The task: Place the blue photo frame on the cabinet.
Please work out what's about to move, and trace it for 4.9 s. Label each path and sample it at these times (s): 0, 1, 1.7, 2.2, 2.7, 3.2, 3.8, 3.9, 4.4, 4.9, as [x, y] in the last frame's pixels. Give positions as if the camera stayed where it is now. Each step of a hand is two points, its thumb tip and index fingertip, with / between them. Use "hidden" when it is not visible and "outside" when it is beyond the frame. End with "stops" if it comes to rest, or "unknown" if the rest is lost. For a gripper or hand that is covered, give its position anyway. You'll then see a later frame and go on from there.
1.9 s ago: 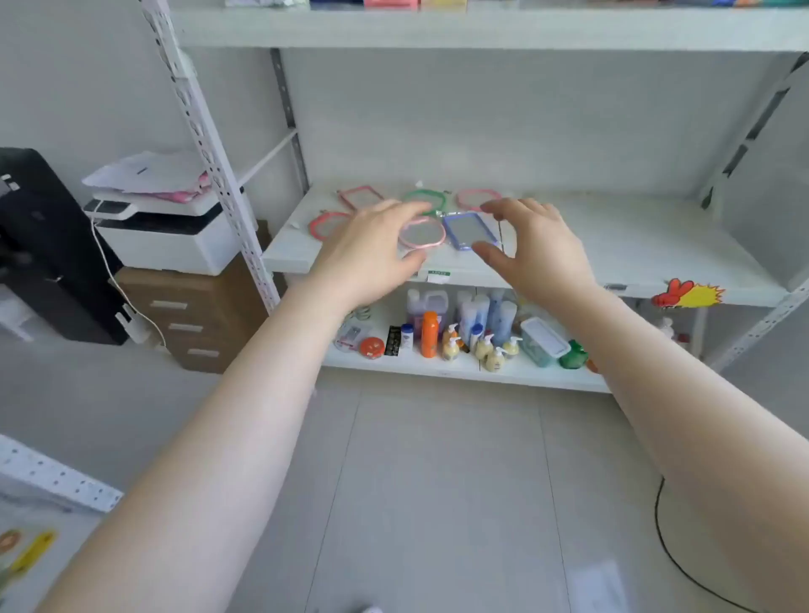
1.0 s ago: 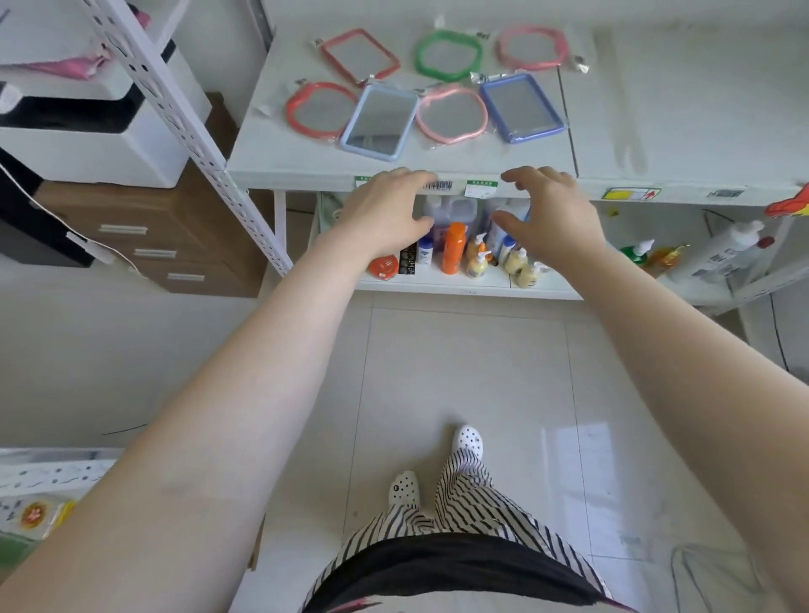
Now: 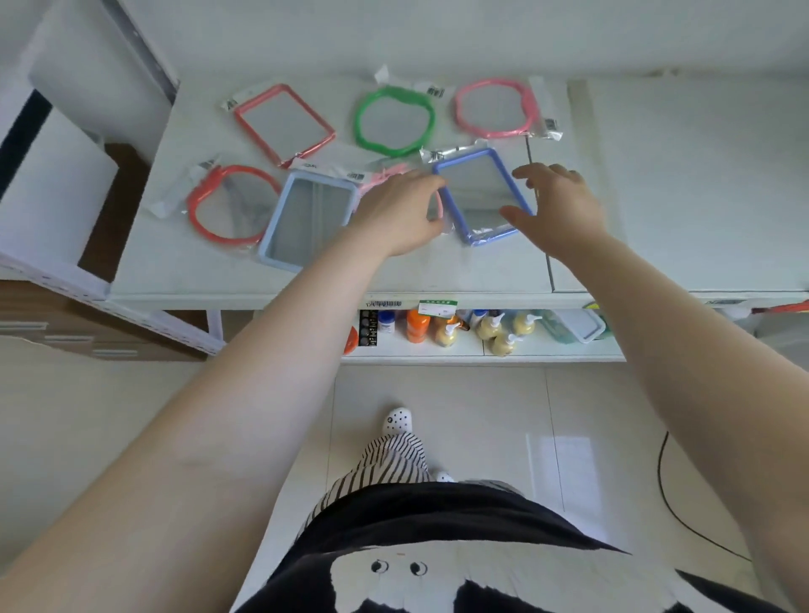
blue rectangular photo frame: [482, 195] [479, 196] [516, 198] [607, 237] outside outside outside outside outside [794, 125]
left hand: [437, 219]/[445, 193] [470, 223]/[445, 213] [499, 236]/[491, 224] [583, 277]/[571, 254] outside/[788, 276] outside outside outside outside outside/[805, 133]
right hand: [506, 207]/[520, 171] [516, 210]/[526, 202] [563, 216]/[569, 208] [660, 296]/[664, 271] outside outside outside outside outside outside

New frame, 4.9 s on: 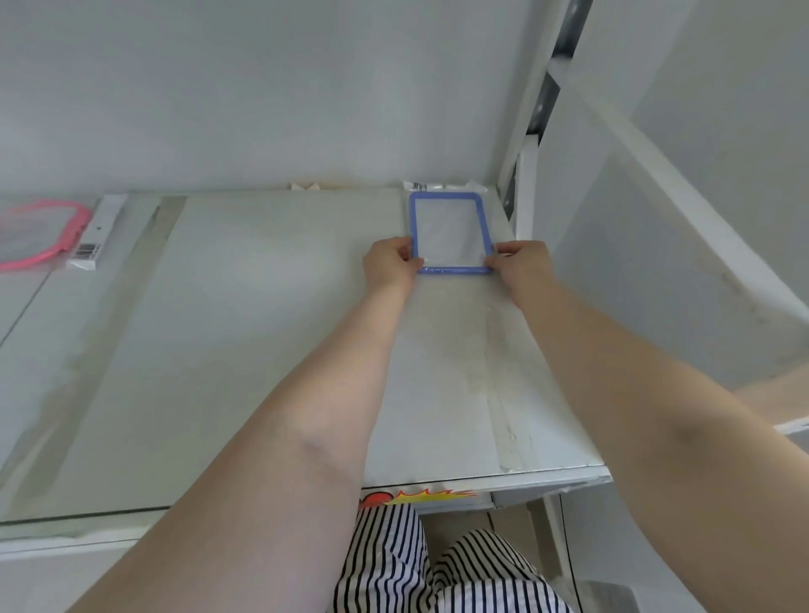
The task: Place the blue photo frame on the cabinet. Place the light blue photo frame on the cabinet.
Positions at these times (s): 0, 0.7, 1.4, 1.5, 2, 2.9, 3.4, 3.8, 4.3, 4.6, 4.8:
left hand: [419, 263]/[411, 246] [411, 251]/[394, 237] [150, 487]/[164, 408] [27, 565]/[59, 466] outside outside outside outside outside outside outside
right hand: [485, 261]/[491, 251] [487, 249]/[504, 239] [257, 431]/[266, 376] [165, 493]/[178, 426] outside outside outside outside outside outside outside

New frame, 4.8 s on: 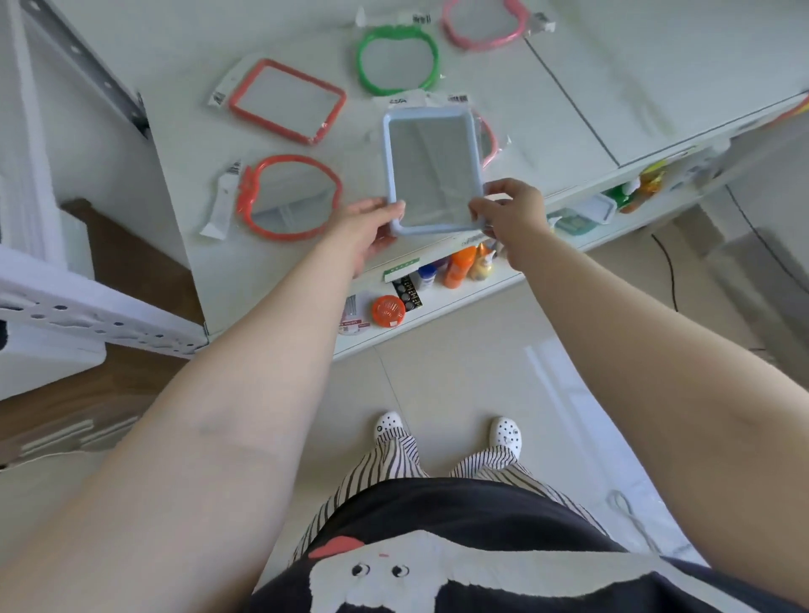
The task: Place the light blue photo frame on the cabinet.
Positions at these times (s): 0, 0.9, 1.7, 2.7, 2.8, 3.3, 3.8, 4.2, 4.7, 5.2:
light blue rectangular photo frame: [434, 171] [769, 170] outside outside outside outside outside outside stops
left hand: [404, 208]/[400, 205] [756, 190]/[744, 183] outside outside outside outside outside outside outside outside
right hand: [474, 209]/[479, 195] outside outside outside outside outside outside outside outside outside

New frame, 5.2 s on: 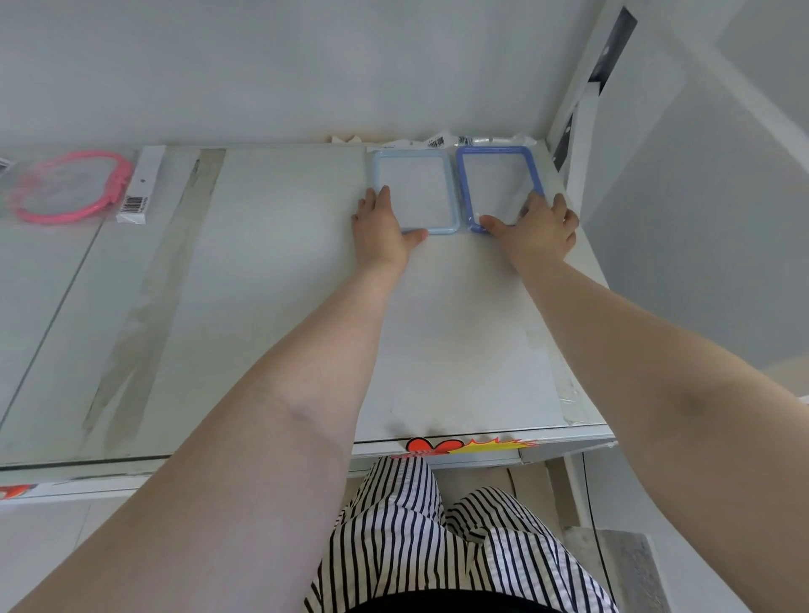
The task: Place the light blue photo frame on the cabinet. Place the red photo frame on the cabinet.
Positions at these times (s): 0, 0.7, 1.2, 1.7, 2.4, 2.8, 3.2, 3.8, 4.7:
left hand: [422, 230]/[380, 188] [304, 343]/[296, 277] outside outside outside outside outside outside outside
right hand: [482, 216]/[527, 207] [389, 326]/[404, 278] outside/[129, 539] outside outside outside outside outside outside

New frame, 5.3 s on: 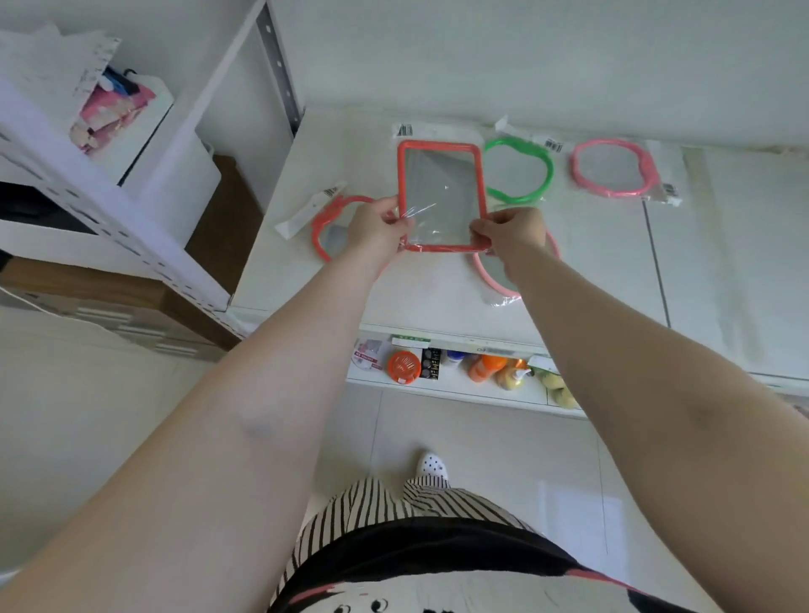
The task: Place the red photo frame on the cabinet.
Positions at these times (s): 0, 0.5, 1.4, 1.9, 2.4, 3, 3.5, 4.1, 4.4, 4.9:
red rectangular photo frame: [442, 196] [503, 305] outside outside outside outside outside [808, 196] [803, 197] [796, 204]
left hand: [408, 223]/[411, 206] [458, 351]/[457, 322] outside outside outside outside outside [807, 219]/[793, 207] [802, 216]/[785, 206] [808, 217]/[784, 207]
right hand: [472, 229]/[477, 229] [537, 375]/[542, 380] outside outside outside outside outside outside outside outside

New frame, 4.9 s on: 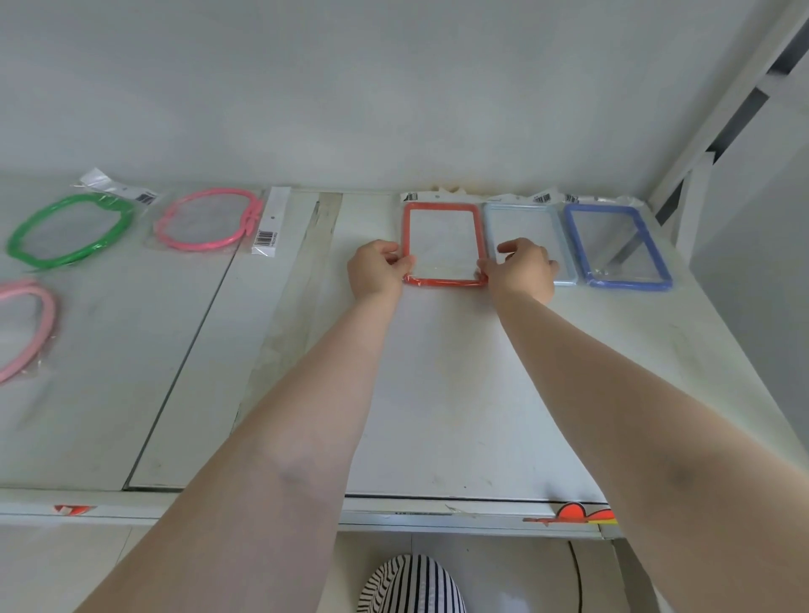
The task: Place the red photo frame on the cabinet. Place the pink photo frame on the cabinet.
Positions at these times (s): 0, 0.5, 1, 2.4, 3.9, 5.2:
light pink apple-shaped photo frame: [19, 330] [19, 330] [19, 330] [19, 330] [19, 330] outside
left hand: [411, 257]/[395, 248] [431, 278]/[411, 246] [431, 273]/[401, 242] outside outside outside
right hand: [484, 259]/[501, 250] [480, 261]/[500, 253] [479, 260]/[499, 252] outside/[58, 596] outside outside

